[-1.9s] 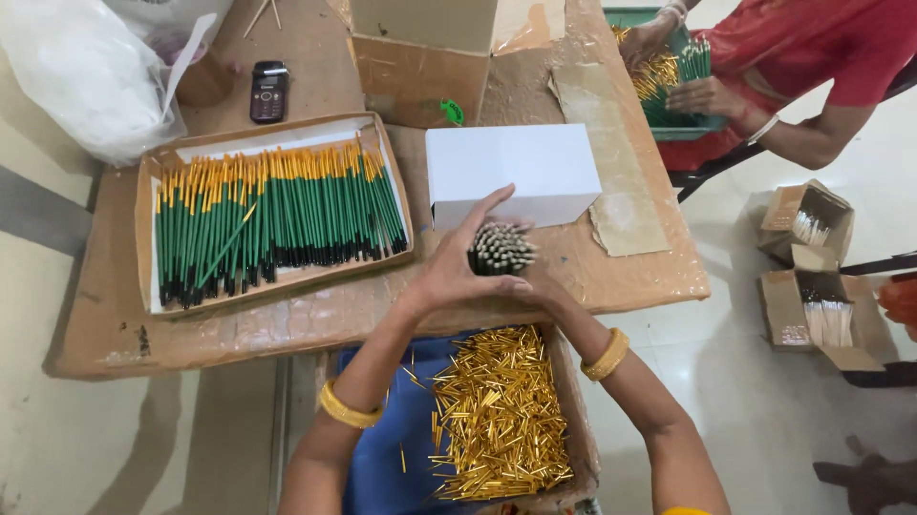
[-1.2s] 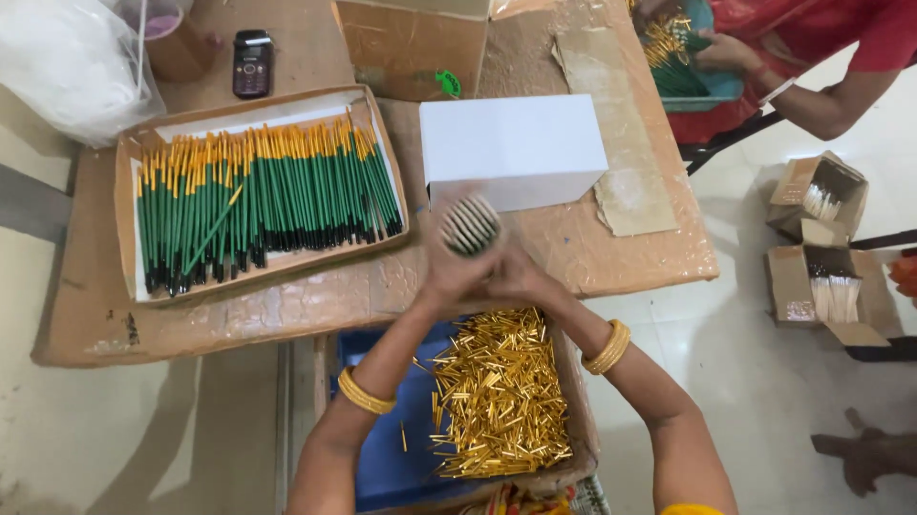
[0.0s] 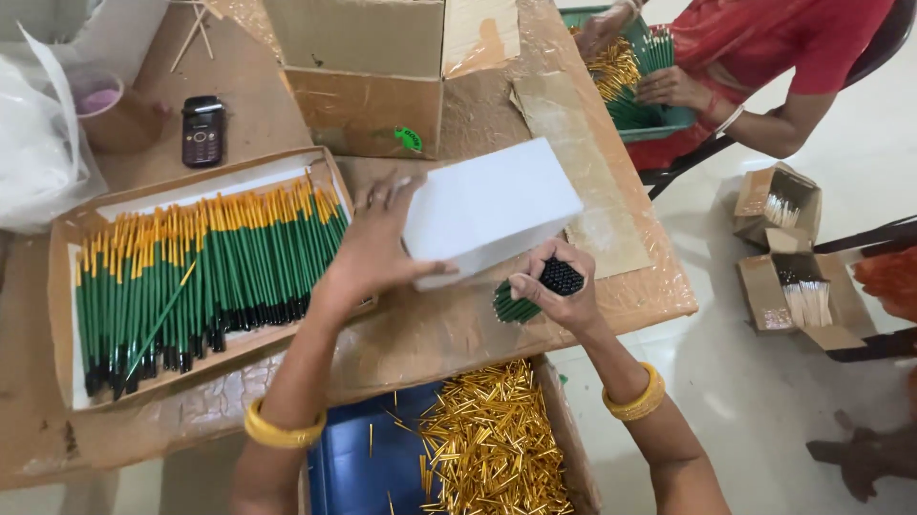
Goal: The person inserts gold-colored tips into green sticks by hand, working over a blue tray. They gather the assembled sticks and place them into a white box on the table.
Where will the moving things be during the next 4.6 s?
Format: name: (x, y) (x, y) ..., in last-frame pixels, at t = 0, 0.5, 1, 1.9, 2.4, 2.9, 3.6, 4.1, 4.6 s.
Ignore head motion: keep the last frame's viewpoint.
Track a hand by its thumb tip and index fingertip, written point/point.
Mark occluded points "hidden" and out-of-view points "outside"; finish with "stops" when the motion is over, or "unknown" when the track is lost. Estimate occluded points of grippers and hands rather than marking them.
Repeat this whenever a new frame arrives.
bundle of green sticks: (540, 288) (545, 274) (569, 272) (546, 261) (569, 253) (543, 243) (522, 357) (544, 242) (493, 181)
white cardboard box: (490, 210) (488, 197) (449, 171) (261, 140) (320, 147) (381, 157) (403, 155) (292, 152) (211, 160)
left hand: (451, 272)/(416, 176) (469, 269)/(407, 198) (420, 243)/(357, 188) (217, 243)/(195, 212) (226, 254)/(270, 215) (265, 267)/(313, 233) (323, 259)/(284, 238) (227, 255)/(256, 213) (176, 263)/(208, 213)
right hand: (516, 277)/(535, 277) (522, 256)/(536, 259) (549, 246)/(572, 252) (498, 265)/(501, 248) (532, 226)/(554, 217) (500, 222)/(522, 230) (497, 363)/(490, 355) (524, 221)/(545, 222) (477, 153)/(501, 156)

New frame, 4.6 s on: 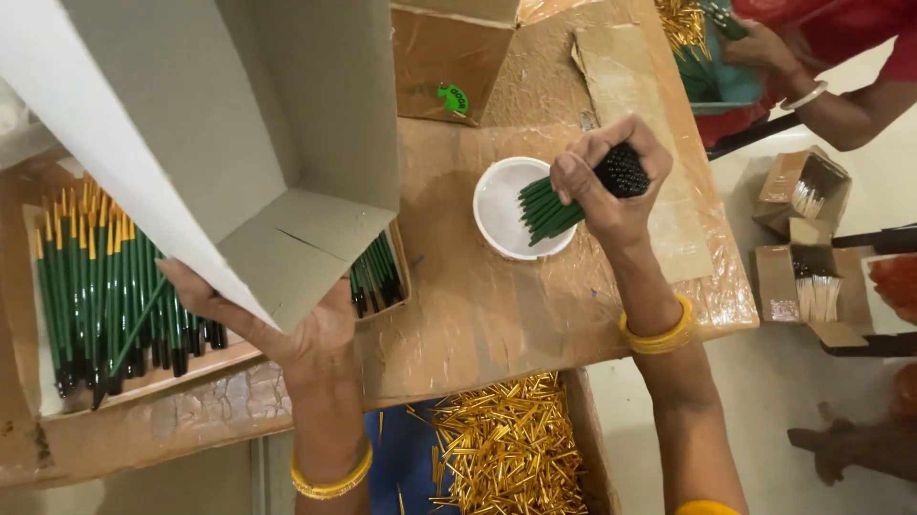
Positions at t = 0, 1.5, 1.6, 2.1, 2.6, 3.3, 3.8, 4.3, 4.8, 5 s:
bundle of green sticks: (582, 190) (675, 169) (715, 166) (736, 192) (739, 189) (728, 182) (694, 94) (728, 79) (862, 223) (799, 277)
white cardboard box: (215, 129) (526, 144) (532, 148) (539, 183) (554, 198) stops
left hand: (169, 275)/(210, 201) (332, 253)/(354, 173) (356, 255)/(374, 173) (499, 269)/(458, 181) (537, 311)/(516, 213) (680, 349)/(678, 277) (672, 344)/(673, 281) (683, 347)/(675, 286) (757, 385)/(750, 315) (816, 420)/(750, 316)
right hand: (567, 152)/(597, 160) (672, 113)/(697, 122) (721, 108)/(742, 124) (737, 140)/(760, 155) (737, 139)/(758, 156) (725, 137)/(747, 147) (695, 38)/(715, 59) (755, 18)/(766, 32) outside outside/(899, 301)

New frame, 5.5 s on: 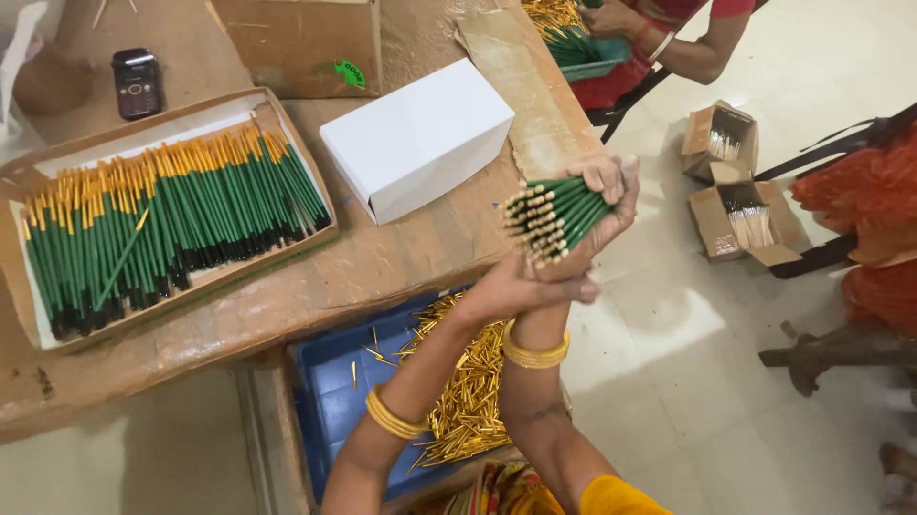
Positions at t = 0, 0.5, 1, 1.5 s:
bundle of green sticks: (565, 213) (588, 238) (564, 260) (569, 274)
left hand: (588, 292)/(586, 231) (393, 311)/(413, 255) (449, 261)/(463, 216) (477, 311)/(478, 269)
right hand: (637, 163)/(620, 192) (648, 188)/(636, 212) (622, 212)/(617, 219) (628, 225)/(624, 235)

